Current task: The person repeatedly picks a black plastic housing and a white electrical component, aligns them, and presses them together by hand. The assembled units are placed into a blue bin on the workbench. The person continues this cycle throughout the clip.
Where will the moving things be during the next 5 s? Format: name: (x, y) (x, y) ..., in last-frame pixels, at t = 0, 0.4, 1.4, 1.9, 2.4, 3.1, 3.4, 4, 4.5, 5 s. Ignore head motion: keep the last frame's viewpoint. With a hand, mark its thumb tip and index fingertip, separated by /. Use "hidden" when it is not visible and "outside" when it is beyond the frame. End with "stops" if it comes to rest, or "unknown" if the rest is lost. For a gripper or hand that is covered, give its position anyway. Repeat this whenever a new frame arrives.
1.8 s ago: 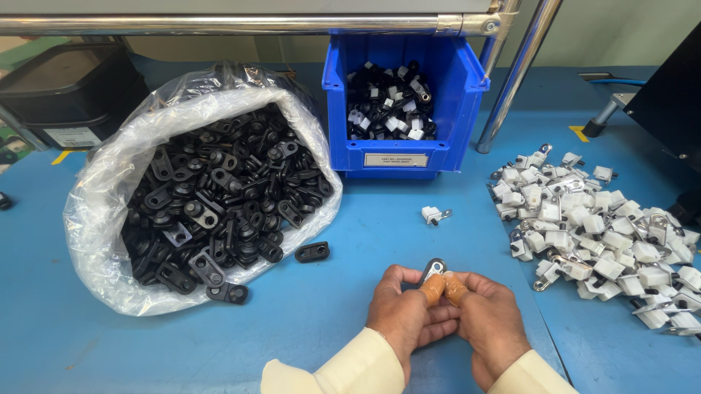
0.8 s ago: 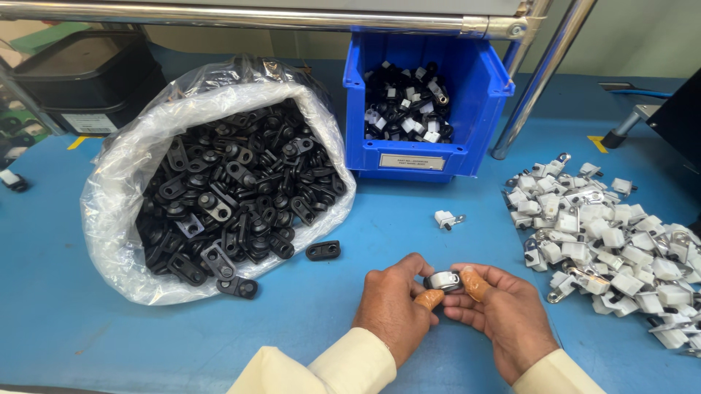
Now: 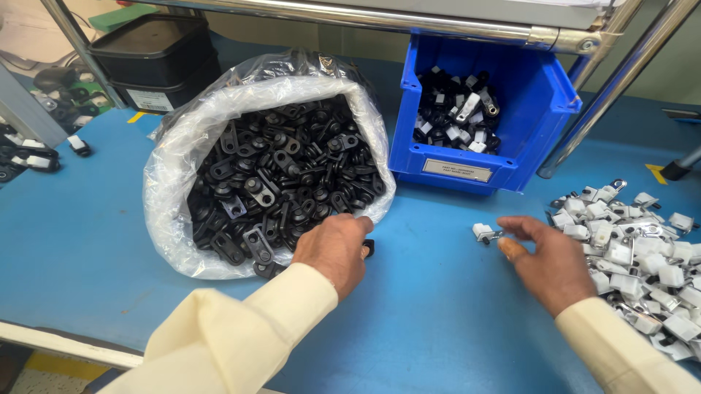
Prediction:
black plastic housing: (368, 248) (372, 249) (480, 304) (486, 312) (483, 309) (480, 305) (479, 303) (480, 303) (476, 298) (470, 301)
white electrical component with metal tab: (483, 232) (485, 239) (494, 286) (494, 298) (480, 299) (475, 294) (473, 288) (473, 285) (473, 288) (469, 293)
left hand: (358, 248)/(367, 230) (369, 256)/(369, 239) (476, 286)/(460, 287) (483, 298)/(472, 304) (473, 295)/(465, 303) (469, 283)/(463, 291) (479, 299)/(459, 303) (477, 293)/(462, 303) (476, 303)/(455, 292) (457, 290)/(452, 300)
right hand: (500, 237)/(500, 221) (490, 245)/(496, 232) (498, 294)/(503, 279) (494, 303)/(505, 289) (486, 310)/(493, 289) (475, 297)/(485, 281) (477, 295)/(482, 274) (481, 289)/(476, 277) (479, 290)/(479, 282) (474, 295)/(476, 274)

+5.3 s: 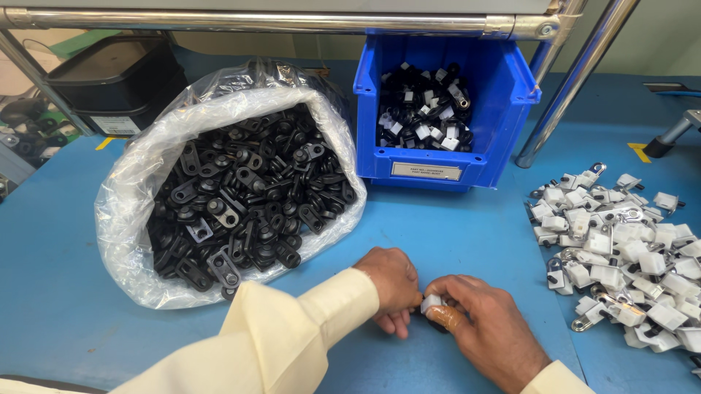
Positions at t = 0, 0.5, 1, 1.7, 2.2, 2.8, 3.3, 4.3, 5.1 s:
white electrical component with metal tab: (432, 302) (430, 291) (431, 292) (430, 291) (439, 295) (444, 295) (445, 300) (445, 314) (428, 306)
left hand: (418, 301)/(411, 308) (429, 307)/(411, 315) (429, 307)/(416, 320) (413, 306)/(411, 310) (425, 318)/(430, 291) (441, 309)/(435, 298) (443, 313)/(429, 287) (440, 312)/(438, 335) (433, 322)/(434, 334)
right hand: (431, 309)/(430, 292) (428, 296)/(425, 276) (432, 295)/(425, 281) (425, 292)/(427, 276) (435, 290)/(436, 290) (450, 297)/(442, 283) (450, 291)/(448, 298) (448, 299)/(446, 304) (462, 286)/(452, 305)

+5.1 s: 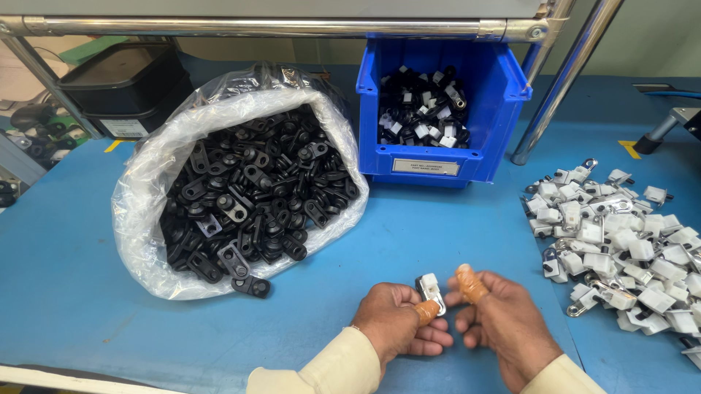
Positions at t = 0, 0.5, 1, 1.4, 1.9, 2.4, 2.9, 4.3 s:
black plastic housing: (425, 294) (430, 293) (430, 293) (422, 305) (422, 302) (431, 308) (425, 306) (437, 306)
white electrical component with metal tab: (430, 288) (432, 287) (431, 290) (427, 302) (427, 303) (434, 310) (427, 303) (442, 309)
left hand: (436, 302)/(436, 313) (438, 307)/(437, 274) (440, 314)/(438, 279) (433, 322)/(426, 294) (428, 321)/(416, 316) (435, 323)/(423, 321) (432, 320)/(426, 318) (442, 317)/(434, 326)
right hand: (461, 268)/(452, 288) (450, 291)/(446, 300) (444, 291)/(444, 308) (438, 292)/(432, 312) (442, 308)/(436, 311) (455, 323)/(454, 306) (455, 314)/(452, 297) (453, 299)/(465, 296)

